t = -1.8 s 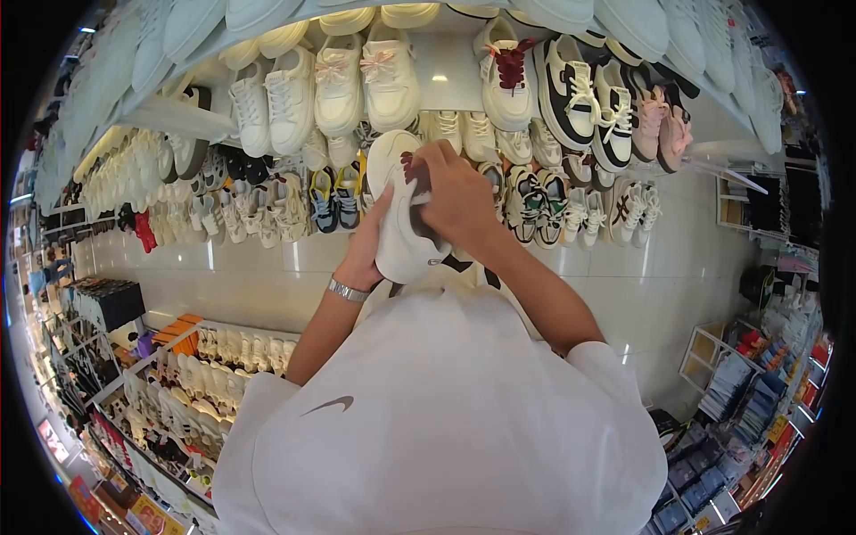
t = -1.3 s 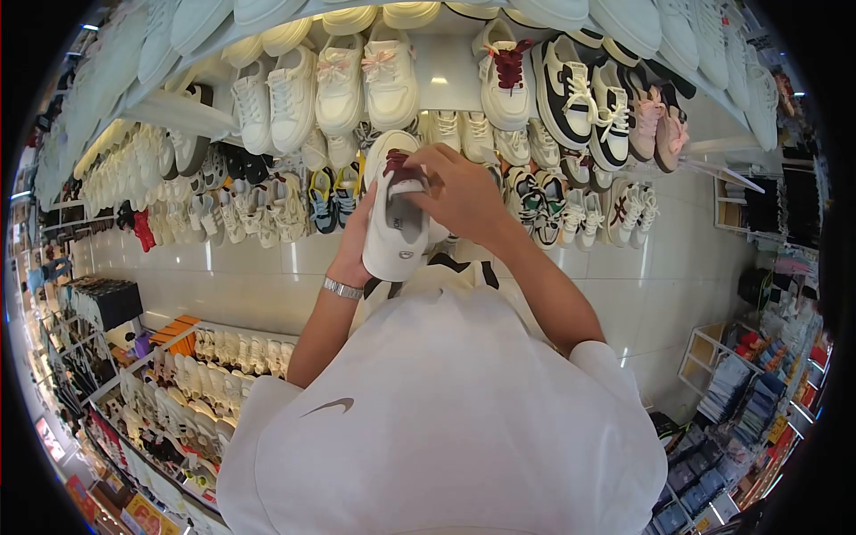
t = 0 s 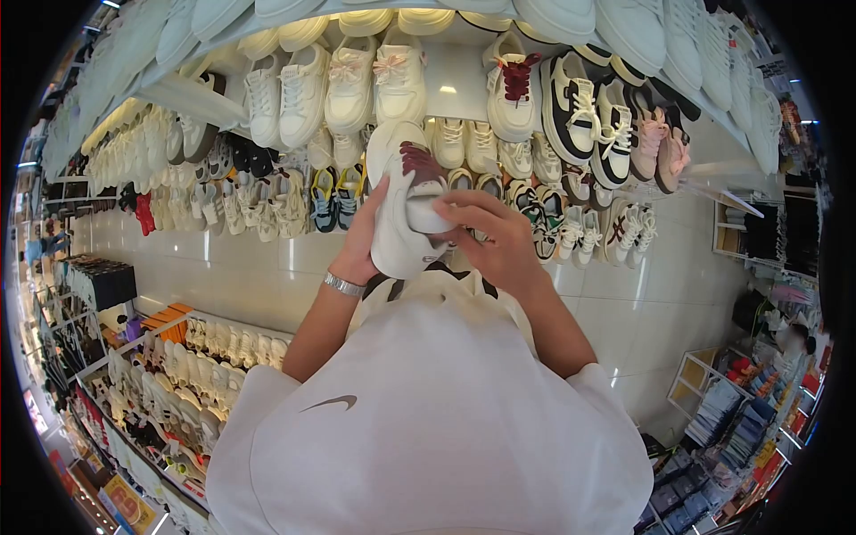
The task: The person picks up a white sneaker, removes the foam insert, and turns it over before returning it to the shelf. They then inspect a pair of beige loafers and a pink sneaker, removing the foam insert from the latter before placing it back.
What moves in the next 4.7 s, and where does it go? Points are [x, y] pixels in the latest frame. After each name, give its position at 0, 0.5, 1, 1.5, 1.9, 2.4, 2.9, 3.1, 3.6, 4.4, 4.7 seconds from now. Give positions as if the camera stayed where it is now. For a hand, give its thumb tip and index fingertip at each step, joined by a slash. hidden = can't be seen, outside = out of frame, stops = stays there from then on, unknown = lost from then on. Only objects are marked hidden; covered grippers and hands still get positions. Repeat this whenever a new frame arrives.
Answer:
white sneaker with burgundy laces: [404, 195] [393, 190] [388, 195] [403, 188] [418, 200] [443, 183] [410, 200] [412, 201] [438, 206] [452, 208] [464, 129]
white foam shoe insert: [431, 214] [414, 199] [406, 194] [416, 194] hidden hidden hidden hidden hidden hidden hidden
left hand: [386, 177]/[423, 176] [374, 171]/[406, 167] [367, 174]/[400, 169] [383, 164]/[423, 162] [399, 169]/[438, 174] [439, 201]/[422, 172] [397, 236]/[371, 151] [369, 220]/[351, 151] [350, 187]/[377, 178] [406, 236]/[422, 227] [451, 167]/[447, 160]
right hand: [447, 234]/[441, 209] [413, 268]/[417, 220] [413, 260]/[409, 222] [429, 266]/[424, 224] [453, 239]/[470, 187] [437, 269]/[444, 234] [453, 235]/[474, 189] [475, 228]/[489, 190] [479, 230]/[508, 176] [504, 166]/[507, 142] [518, 135]/[528, 143]

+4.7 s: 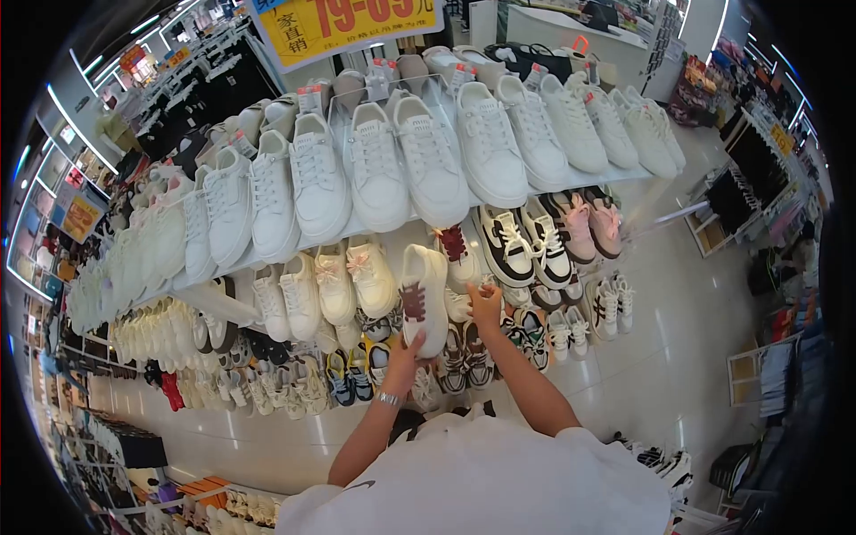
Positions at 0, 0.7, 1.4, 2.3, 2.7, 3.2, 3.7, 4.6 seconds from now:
white sneaker with burgundy laces: [424, 300] [414, 266] stops
white sneaker with burgundy laces: [459, 255] [474, 304] [461, 350] [447, 358] [426, 352] [395, 354] [326, 372] [241, 377]
left hand: [422, 332]/[420, 327] [417, 292]/[421, 291] [429, 369]/[450, 356] [452, 406]/[412, 336] [441, 397]/[394, 338] [409, 391]/[363, 345] [328, 407]/[296, 365] [246, 397]/[240, 367]
right hand: [468, 285]/[482, 286] [498, 334]/[494, 331] [519, 310]/[506, 310] [483, 373]/[475, 371] [471, 384]/[460, 366] [454, 370]/[451, 357] [385, 383]/[384, 378] [304, 404]/[305, 381]

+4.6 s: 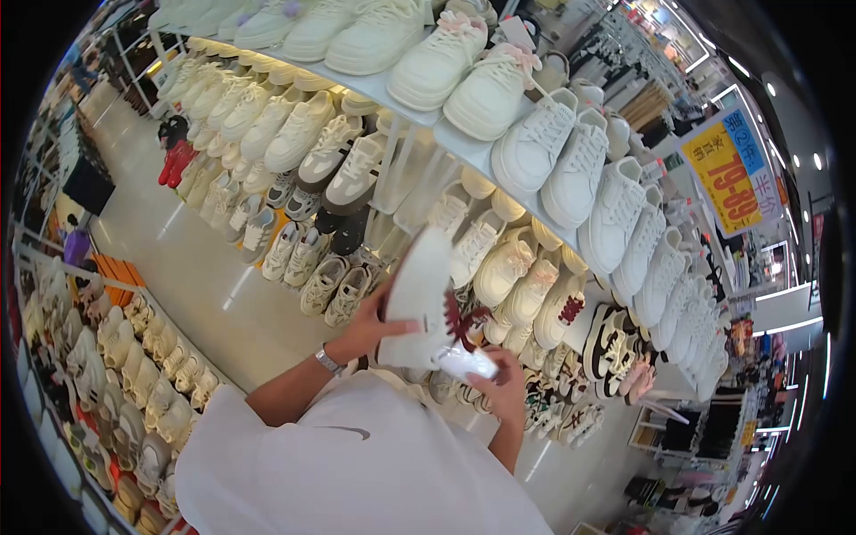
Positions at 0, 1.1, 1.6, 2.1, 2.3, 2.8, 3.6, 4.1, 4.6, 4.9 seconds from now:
white sneaker with burgundy laces: [424, 302] [398, 305] [384, 294] [404, 293] [401, 296] [401, 306] [423, 337] [441, 340] [490, 372] [537, 400]
white foam shoe insert: [467, 361] [462, 417] [454, 395] [429, 338] [424, 330] hidden hidden hidden hidden hidden
left hand: [413, 328]/[404, 278] [382, 274]/[412, 283] [362, 276]/[396, 281] [387, 301]/[403, 294] [385, 289]/[408, 293] [397, 288]/[412, 295] [394, 353]/[421, 301] [399, 275]/[419, 293] [470, 326]/[469, 331] [495, 389]/[507, 367]
right hand: [470, 377]/[485, 356] [509, 396]/[471, 389] [503, 389]/[478, 370] [407, 352]/[440, 324] [424, 348]/[451, 325] [427, 348]/[428, 327] [451, 365]/[471, 337] [475, 366]/[490, 345] [509, 398]/[493, 388] [556, 423]/[571, 398]

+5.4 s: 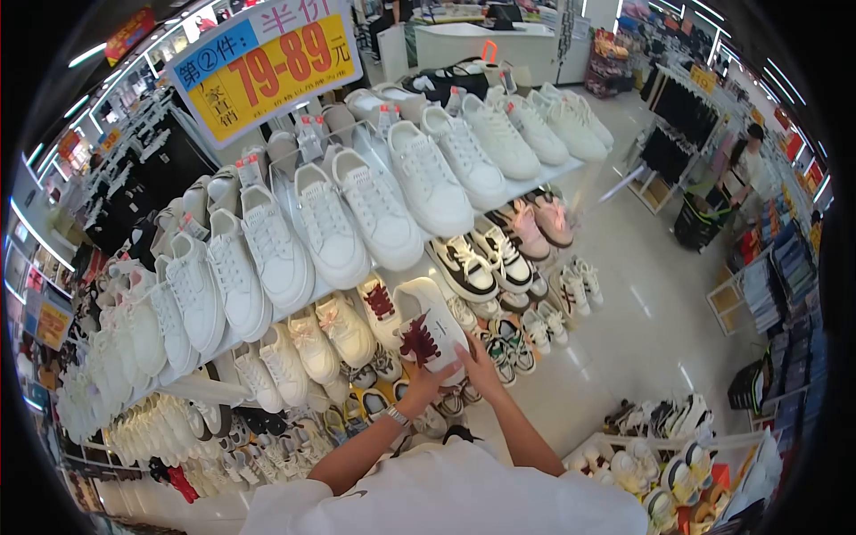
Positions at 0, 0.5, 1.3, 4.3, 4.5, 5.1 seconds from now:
white sneaker with burgundy laces: [428, 330] [424, 294] [413, 302] stops
left hand: [457, 366]/[445, 349] [428, 359]/[425, 355] [216, 337]/[215, 309] unknown
right hand: [455, 350]/[465, 329] [454, 303]/[447, 305] [444, 331]/[442, 320] unknown

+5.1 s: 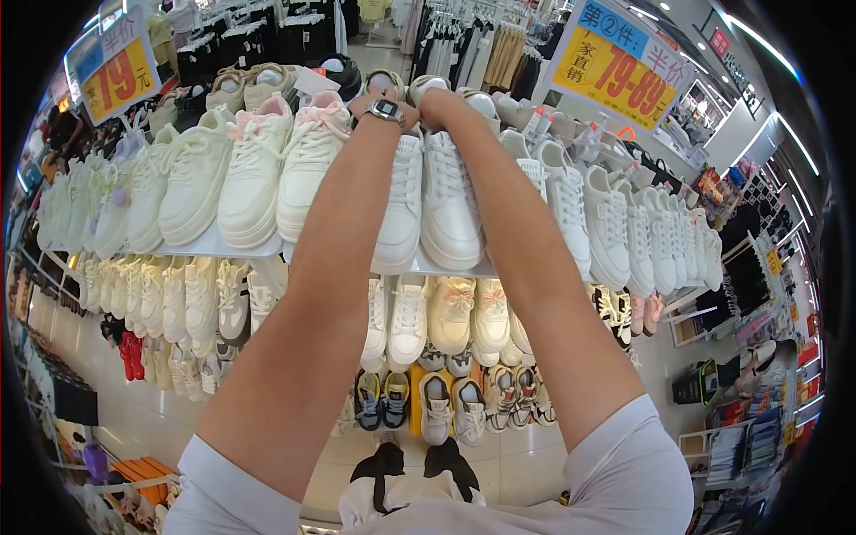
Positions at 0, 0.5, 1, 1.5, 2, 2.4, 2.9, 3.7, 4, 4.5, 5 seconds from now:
beige loafer with metal buckle: [384, 84] [384, 84] [384, 84] [384, 84] [439, 91] [433, 84] [428, 30] [394, 248] [438, 302] [419, 336] [389, 349]
beige loafer with metal buckle: [428, 87] [428, 87] [428, 87] [428, 87] [478, 110] [477, 100] [500, 49] [494, 258] [525, 320] [504, 348] [471, 357]
left hand: [409, 107]/[400, 91] [412, 109]/[395, 92] [403, 105]/[394, 91] [415, 101]/[412, 78] [456, 102]/[440, 100] [436, 85]/[424, 80] [425, 39]/[410, 48] [440, 390]/[398, 301] [457, 419]/[419, 344] [451, 442]/[419, 383] [432, 449]/[398, 396]
right hand: [430, 122]/[427, 117] [429, 121]/[427, 116] [425, 113]/[428, 108] [473, 115]/[493, 110] [470, 134]/[483, 122] [468, 117]/[487, 107] [496, 63]/[508, 75] [484, 386]/[523, 333] [488, 431]/[504, 352] [474, 442]/[490, 372] [456, 448]/[468, 377]

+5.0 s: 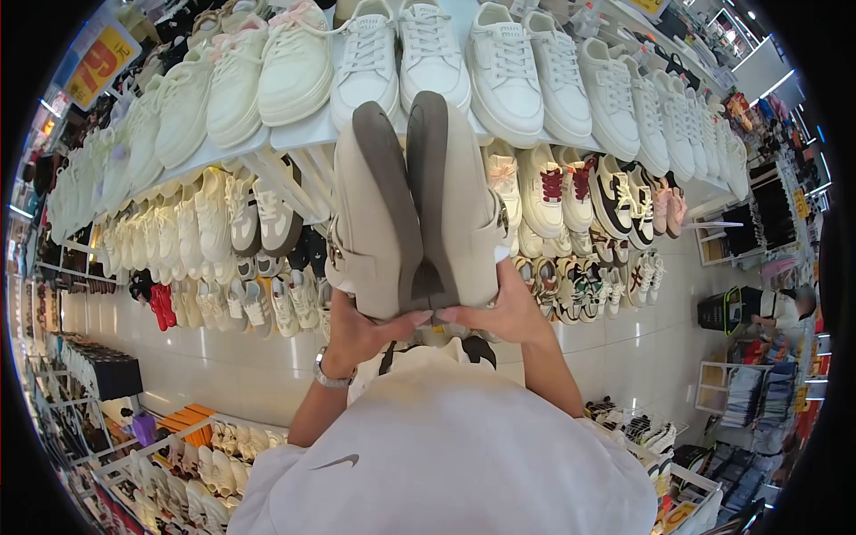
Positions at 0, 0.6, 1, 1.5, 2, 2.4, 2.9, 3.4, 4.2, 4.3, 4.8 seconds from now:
beige loafer with metal buckle: [376, 214] [375, 229] [372, 256] [372, 274] [373, 280] [398, 267] [399, 253] [411, 261] [394, 251] [397, 251] [395, 265]
beige loafer with metal buckle: [455, 207] [447, 222] [457, 244] [482, 259] [490, 267] [480, 269] [469, 250] [469, 254] [467, 247] [470, 245] [482, 255]
left hand: [421, 317]/[384, 259] [418, 323]/[393, 269] [367, 337]/[389, 290] [323, 338]/[417, 291] [320, 325]/[422, 310] [352, 313]/[420, 294] [408, 307]/[407, 278] [371, 309]/[381, 265] [426, 308]/[353, 245] [430, 308]/[354, 248] [435, 316]/[353, 263]
right hand: [447, 316]/[460, 237] [447, 324]/[461, 251] [493, 317]/[467, 271] [511, 296]/[473, 304] [523, 291]/[471, 325] [522, 318]/[471, 301] [481, 307]/[468, 278] [477, 316]/[464, 279] [439, 311]/[472, 261] [439, 306]/[488, 253] [441, 308]/[498, 255]

